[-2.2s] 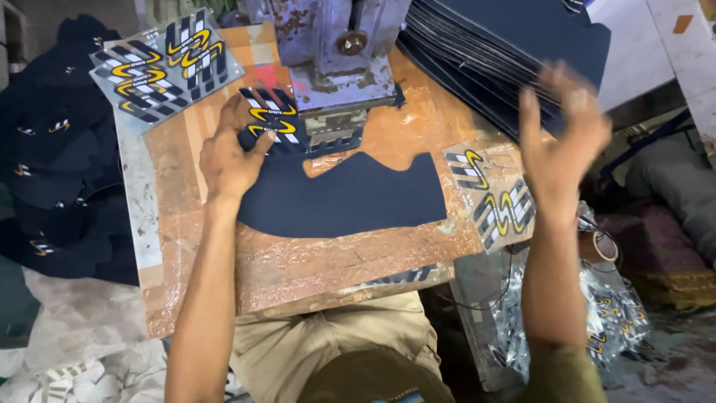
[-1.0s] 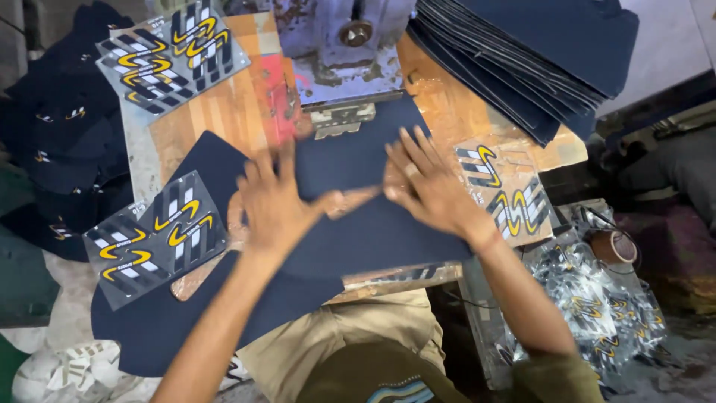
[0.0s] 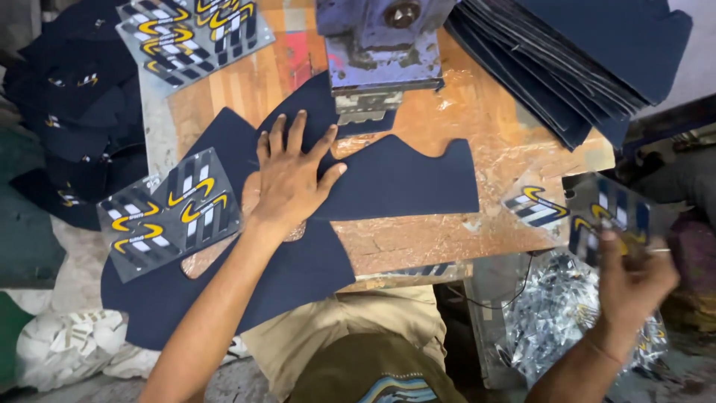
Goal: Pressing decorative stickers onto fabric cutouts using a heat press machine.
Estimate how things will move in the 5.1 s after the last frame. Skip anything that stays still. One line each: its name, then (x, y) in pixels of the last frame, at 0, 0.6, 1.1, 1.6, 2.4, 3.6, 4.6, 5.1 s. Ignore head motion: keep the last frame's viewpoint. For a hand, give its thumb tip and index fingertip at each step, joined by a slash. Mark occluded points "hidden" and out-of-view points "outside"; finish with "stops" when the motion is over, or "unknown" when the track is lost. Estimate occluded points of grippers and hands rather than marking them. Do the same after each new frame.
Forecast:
navy fabric cutout: (229, 285) (229, 285) (229, 285) (229, 285) (236, 276) (185, 248) hidden hidden
navy fabric cutout: (352, 179) (336, 172) stops
clear striped sticker sheet: (170, 213) (170, 213) (170, 213) (170, 213) (187, 213) (358, 239) (540, 192) (540, 192)
clear striped sticker sheet: (582, 215) (379, 130) (401, 106) (406, 103) stops
left hand: (341, 166)/(330, 128) (346, 179)/(322, 127) (355, 168)/(338, 119) (356, 168)/(341, 117) (197, 191)/(160, 163) (290, 264)/(251, 217) (299, 220)/(284, 196) (297, 212)/(279, 184)
right hand: (599, 242)/(602, 245) (425, 131)/(420, 111) (445, 96)/(451, 76) (448, 94)/(454, 73) (452, 185)/(453, 175) (418, 242)/(410, 227) (482, 188)/(490, 191) (488, 189)/(494, 181)

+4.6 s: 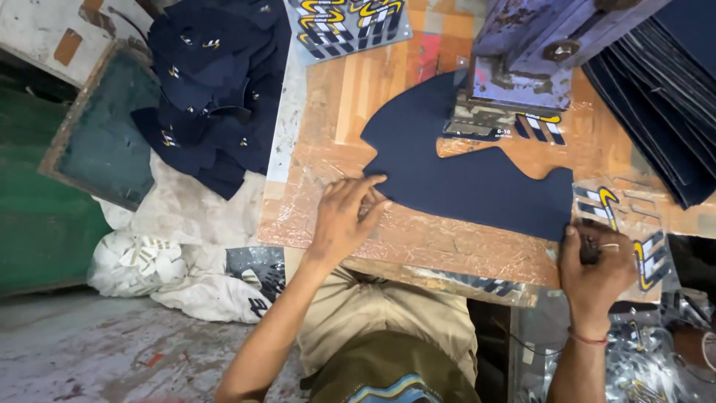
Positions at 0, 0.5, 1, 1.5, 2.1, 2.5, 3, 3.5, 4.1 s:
navy fabric cutout: (436, 174) (436, 174) (434, 169) (356, 207) (289, 240) stops
navy fabric cutout: hidden hidden hidden hidden (456, 223) (470, 198) (470, 179) stops
clear striped sticker sheet: (618, 235) (618, 235) (618, 235) (618, 235) (618, 235) (618, 235) (618, 235) (678, 295) (507, 123)
clear striped sticker sheet: (512, 118) (512, 118) (512, 118) (402, 126) (322, 157) stops
left hand: (388, 204)/(382, 179) (390, 196)/(382, 166) (433, 105)/(414, 84) (354, 123)/(329, 109) (426, 175)/(420, 138) (451, 160)/(432, 96) (461, 137)/(433, 76) (444, 183)/(443, 127) (449, 181)/(439, 122)
right hand: (573, 230)/(579, 236) (580, 233)/(590, 227) (596, 246)/(608, 239) outside (486, 312)/(484, 290) (517, 176)/(543, 135) (540, 157)/(562, 149) (714, 324)/outside (562, 141)/(571, 118)

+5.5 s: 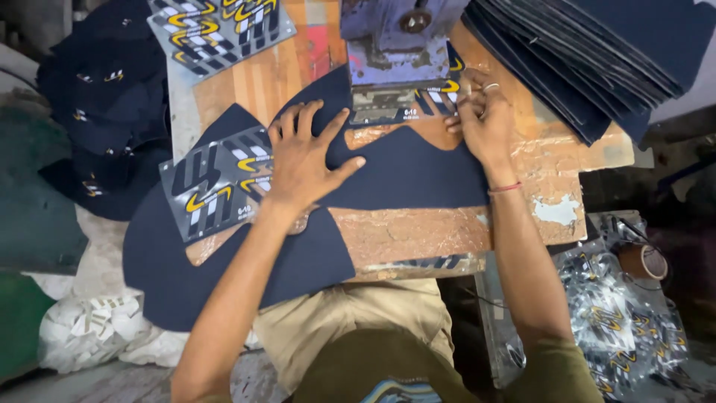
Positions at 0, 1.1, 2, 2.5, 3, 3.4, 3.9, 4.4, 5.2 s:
navy fabric cutout: (213, 274) (318, 269) (71, 143) hidden hidden hidden hidden hidden hidden
navy fabric cutout: (369, 170) (369, 170) (369, 170) (369, 170) (369, 170) (340, 170) (266, 239) (208, 273) (208, 273)
navy fabric cutout: hidden hidden hidden hidden hidden hidden hidden (508, 66) (349, 157)
clear striped sticker sheet: (412, 92) (400, 99) (400, 99) (400, 99) (400, 99) (400, 99) (276, 134) (222, 182) (222, 182)
clear striped sticker sheet: (222, 185) (309, 194) (446, 190) (628, 306) hidden hidden hidden hidden hidden
clear striped sticker sheet: (222, 25) (222, 25) (222, 25) (201, 35) (335, 174) (489, 197) (512, 194) stops
left hand: (358, 163)/(343, 112) (290, 142)/(295, 162) (152, 179)/(131, 163) (224, 54)/(214, 33) (317, 210)/(325, 198) (323, 85)/(304, 57) (226, 147)/(202, 139) (272, 168)/(284, 132) (350, 107)/(319, 50)
right hand: (464, 98)/(466, 72) (331, 166)/(335, 158) (492, 183)/(501, 168) (649, 279)/(665, 274) (458, 206)/(422, 177) (540, 185)/(551, 168) (596, 8)/outside (529, 184)/(515, 182) (401, 119)/(420, 78)

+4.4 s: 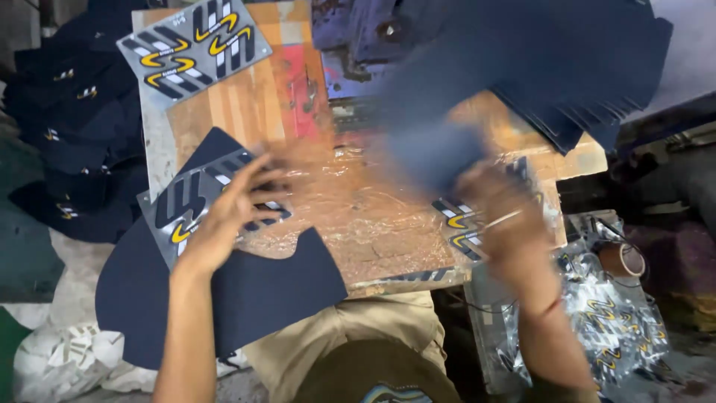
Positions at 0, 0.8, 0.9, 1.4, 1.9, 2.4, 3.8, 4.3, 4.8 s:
navy fabric cutout: (481, 90) (330, 177) (333, 187) (343, 189) stops
clear striped sticker sheet: (483, 213) (483, 213) (483, 213) (512, 218) (482, 203) (315, 195) (328, 101) (332, 99) (318, 118)
left hand: (252, 193)/(264, 154) (330, 126)/(297, 72) (336, 137)/(302, 77) (334, 170)/(323, 133) (337, 183)/(328, 138) (341, 188)/(327, 142) (345, 185)/(316, 135) (348, 182)/(320, 133) (329, 190)/(305, 141)
right hand: (508, 200)/(494, 198) (381, 138)/(397, 98) (386, 139)/(402, 98) (551, 217)/(562, 211) (552, 201)/(555, 184) (395, 210)/(384, 188) (391, 131)/(396, 114) (393, 130)/(397, 115) (399, 145)/(405, 134)

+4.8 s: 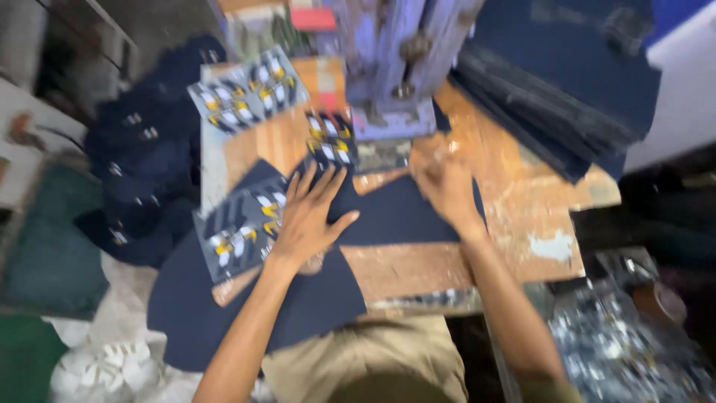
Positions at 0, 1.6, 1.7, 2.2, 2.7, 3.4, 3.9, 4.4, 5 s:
navy fabric cutout: (224, 313) (326, 304) (299, 324) (109, 191) hidden hidden hidden hidden hidden
navy fabric cutout: (369, 210) (369, 210) (369, 210) (369, 210) (369, 210) (359, 222) (326, 229) (266, 289) (243, 295)
navy fabric cutout: hidden hidden hidden hidden hidden hidden hidden (547, 84) (384, 215)
clear striped sticker sheet: (246, 229) hidden (421, 286) (451, 221) hidden hidden hidden hidden hidden
clear striped sticker sheet: (352, 140) (352, 140) (352, 140) (352, 140) (352, 140) (352, 140) (302, 161) (218, 232) (215, 233)
clear striped sticker sheet: (248, 92) (248, 92) (248, 92) (248, 92) (225, 94) (485, 246) (508, 243) stops
left hand: (352, 212)/(333, 169) (319, 258)/(289, 214) (280, 279)/(226, 234) (202, 208)/(168, 191) (209, 104)/(213, 98) (329, 187)/(296, 154) (282, 173)/(247, 135) (261, 231)/(239, 193) (368, 193)/(334, 140)

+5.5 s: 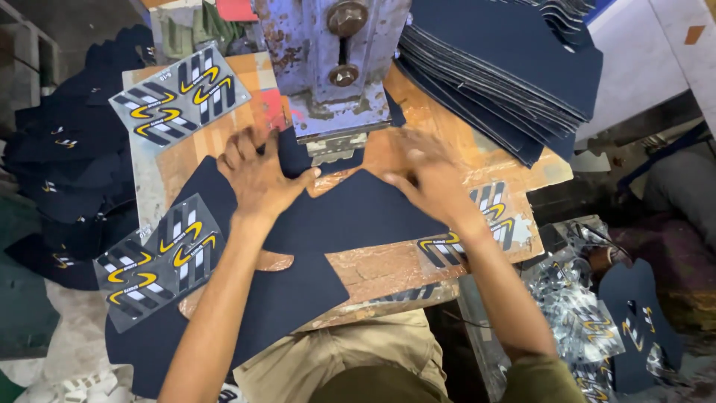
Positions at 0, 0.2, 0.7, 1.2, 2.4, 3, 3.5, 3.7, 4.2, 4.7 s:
navy fabric cutout: (246, 302) (246, 302) (246, 302) (246, 302) (246, 302) (246, 302) (246, 302) (246, 302) (232, 339) (135, 350)
clear striped sticker sheet: (159, 261) (159, 261) (159, 261) (159, 261) (159, 261) (159, 261) (193, 282) (185, 292) outside (419, 211)
clear striped sticker sheet: (468, 229) (479, 230) (302, 238) (302, 144) (297, 139) (282, 153) stops
left hand: (314, 175)/(274, 132) (309, 188)/(281, 153) (313, 214)/(303, 175) (310, 214)/(293, 180) (317, 212)/(292, 170) (269, 217)/(248, 175) (176, 268)/(147, 264) (171, 254)/(154, 254) (248, 395)/(245, 390) (77, 364)/(47, 357)
right hand: (392, 176)/(406, 142) (508, 227)/(537, 206) (376, 245)/(368, 237) (360, 155)/(363, 145) (360, 161)/(366, 142) (368, 188)/(371, 173) (293, 255)/(283, 234) (204, 240)/(175, 222) (231, 302)/(211, 268) (434, 182)/(449, 165)

